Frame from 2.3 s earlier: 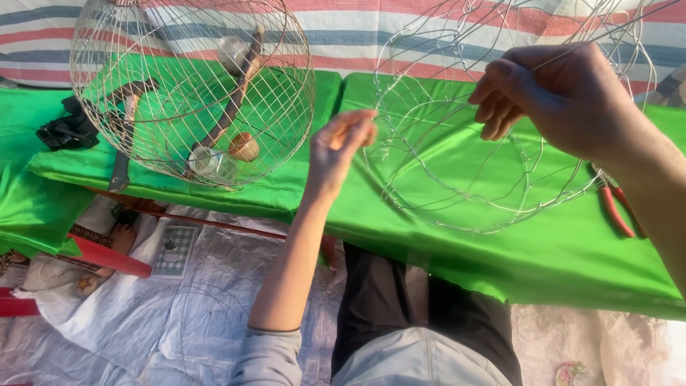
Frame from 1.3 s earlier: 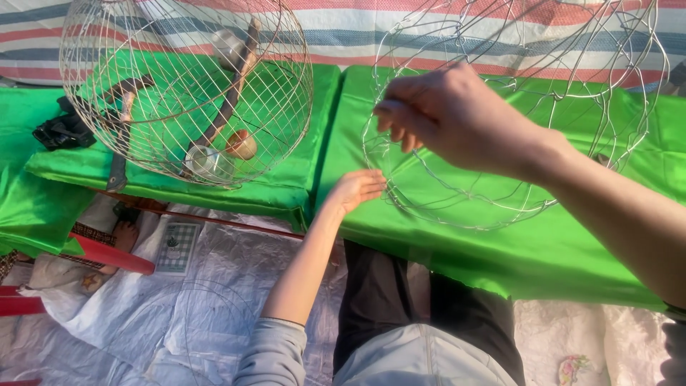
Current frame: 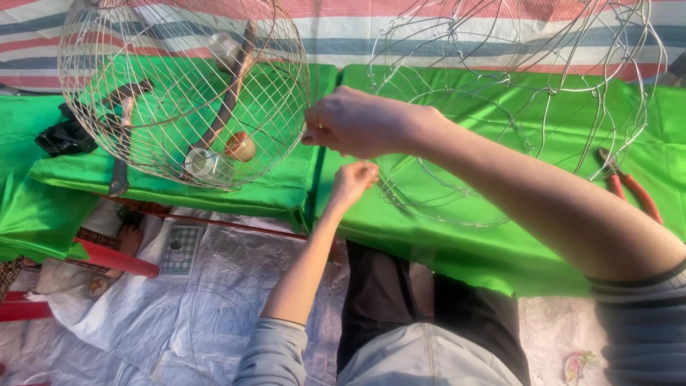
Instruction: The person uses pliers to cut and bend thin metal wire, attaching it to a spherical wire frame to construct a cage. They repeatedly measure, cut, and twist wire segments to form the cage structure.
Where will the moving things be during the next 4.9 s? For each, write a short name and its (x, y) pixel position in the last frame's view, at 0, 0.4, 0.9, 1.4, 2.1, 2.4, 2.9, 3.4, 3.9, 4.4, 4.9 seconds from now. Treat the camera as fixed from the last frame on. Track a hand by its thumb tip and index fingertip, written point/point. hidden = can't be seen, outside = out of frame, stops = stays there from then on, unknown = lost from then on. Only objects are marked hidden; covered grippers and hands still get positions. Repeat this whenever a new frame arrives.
long thin metal wire: (311, 131) (282, 107) (342, 86) (350, 140) (402, 169) (426, 143) (443, 127) (443, 114) (443, 129) (431, 113) (433, 111)
left hand: (374, 171)/(377, 168) (378, 169)/(378, 168) (386, 173)/(383, 167) (390, 176)/(386, 170) (387, 180)/(387, 170) (391, 186)/(375, 158) (392, 191)/(392, 171) stops
right hand: (302, 137)/(326, 146) (306, 135)/(309, 140) (337, 113)/(336, 128) (346, 137)/(348, 159) (414, 171)/(397, 188) (447, 146)/(420, 153) (456, 126)/(432, 148) (454, 117)/(433, 125) (450, 141)/(437, 142) (452, 127)/(426, 96) (450, 127)/(430, 88)

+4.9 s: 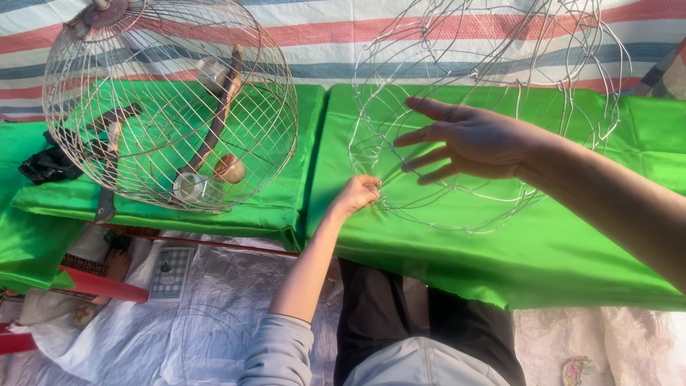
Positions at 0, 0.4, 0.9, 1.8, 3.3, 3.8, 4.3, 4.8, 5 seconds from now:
silver wire cage frame: (489, 96) (492, 92) (494, 90) (504, 85) (496, 77) (490, 78) stops
long thin metal wire: (413, 120) (422, 118) (438, 102) (476, 72) (454, 80) (435, 80) (426, 90) (413, 84) (416, 87)
left hand: (379, 200)/(380, 183) (383, 200)/(383, 183) (383, 198)/(385, 187) (393, 203)/(400, 194) (381, 177)/(388, 177) stops
right hand: (424, 134)/(406, 99) (442, 124)/(406, 102) (447, 102)/(412, 100) (489, 59)/(458, 74) (471, 77)/(447, 79) (446, 80)/(434, 86) (436, 85)/(437, 92) (428, 86)/(421, 86) (430, 84)/(428, 89)

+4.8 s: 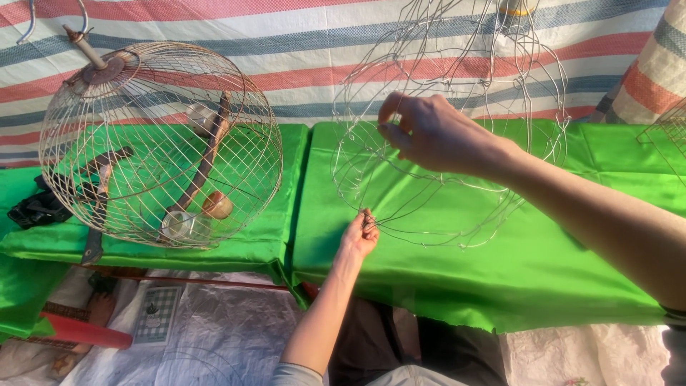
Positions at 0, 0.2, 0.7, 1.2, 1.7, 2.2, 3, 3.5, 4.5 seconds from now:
silver wire cage frame: (451, 118) (452, 118) (466, 117) (467, 114) (466, 118) (453, 118) (448, 113) (446, 106) (396, 126)
long thin metal wire: (383, 125) (385, 129) (420, 97) (392, 148) (457, 162) (477, 161) (464, 126) (493, 112) (445, 153)
left hand: (364, 211)/(367, 211) (364, 211)/(368, 210) (367, 207)/(371, 206) (362, 204)/(370, 201) (347, 207)/(361, 205) (350, 208)/(350, 200) (370, 210)/(379, 203) (380, 207)/(386, 197) (283, 199)/(262, 196)
right hand: (386, 133)/(382, 132) (388, 132)/(389, 134) (405, 66)/(410, 92) (380, 142)/(379, 147) (439, 164)/(433, 205) (470, 161)/(454, 182) (469, 109)/(455, 126) (504, 86)/(482, 112) unknown

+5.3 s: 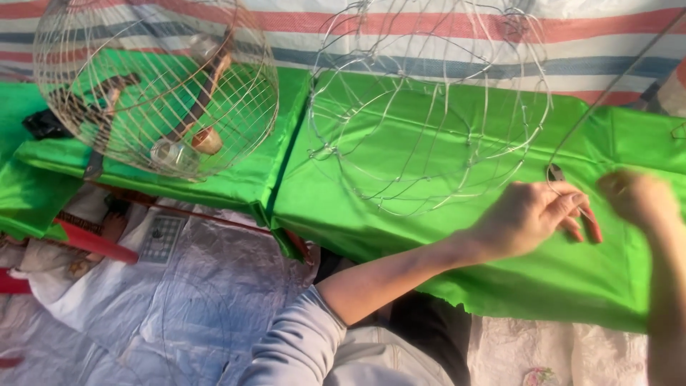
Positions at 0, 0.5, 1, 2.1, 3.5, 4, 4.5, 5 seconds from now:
silver wire cage frame: (431, 94) (431, 94) (431, 94) (431, 94) (431, 94) (434, 98) (466, 97) (637, 95)
red-handled cutting pliers: (572, 204) (545, 191) (591, 187) outside hidden outside outside hidden
long thin metal wire: (563, 145) (503, 165) (512, 188) (507, 220) (283, 70) (308, 13) outside outside
left hand: (583, 205)/(589, 215) (579, 197)/(594, 201) (549, 196)/(574, 188) (572, 200)/(599, 183) (296, 57)/(331, 32) outside outside outside
right hand: (615, 175)/(607, 175) (583, 194)/(593, 203) (584, 197)/(600, 209) (646, 221)/(616, 211) (620, 146)/(610, 149) (546, 139)/(542, 146) (590, 123)/(589, 127) outside

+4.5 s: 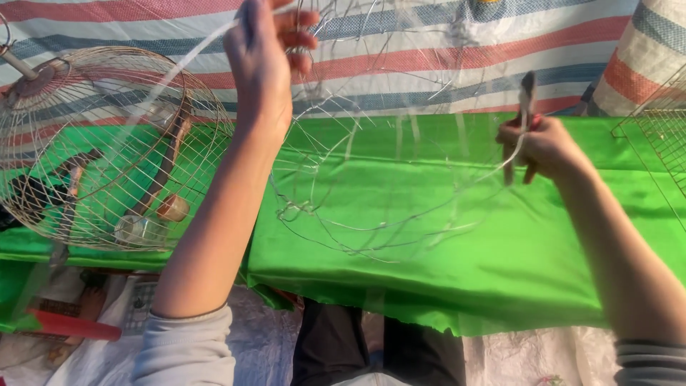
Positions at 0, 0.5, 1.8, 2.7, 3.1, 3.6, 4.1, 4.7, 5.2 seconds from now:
silver wire cage frame: (397, 123) (541, 100) (568, 120) (568, 129) stops
red-handled cutting pliers: (522, 127) outside (681, 210) (399, 204) (402, 195) (400, 193) (404, 189) stops
long thin metal wire: (214, 38) (327, 51) (305, 113) (300, 192) (305, 186) (305, 192) stops
left hand: outside/(292, 1) outside (312, 101)/(335, 94) (307, 176)/(326, 171) stops
right hand: (501, 133)/(503, 136) (658, 125)/(662, 133) (593, 201)/(562, 198) (386, 207)/(389, 216) (392, 197)/(392, 204) (390, 194)/(395, 202) (394, 192)/(400, 200) (394, 182)/(408, 188) (387, 191)/(403, 195)

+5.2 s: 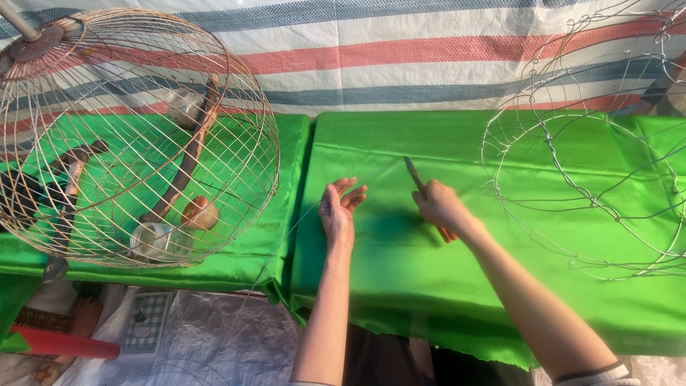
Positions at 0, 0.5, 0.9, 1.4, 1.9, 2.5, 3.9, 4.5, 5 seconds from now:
red-handled cutting pliers: (427, 196) (427, 198) (427, 197) (429, 199) (436, 194) (438, 187) (400, 217) stops
left hand: (328, 185)/(345, 181) (329, 185)/(346, 182) (329, 186)/(347, 182) (332, 186)/(349, 183) (336, 188)/(355, 185) (362, 184)/(366, 177) (363, 182)/(374, 182) (363, 184)/(374, 185) (361, 185)/(376, 188)
right hand: (408, 202)/(423, 206) (411, 200)/(426, 202) (412, 199)/(426, 201) (418, 201)/(429, 204) (435, 195)/(438, 195) (444, 195)/(443, 193) (390, 204)/(383, 209) (389, 205)/(388, 216) (387, 209)/(391, 224)

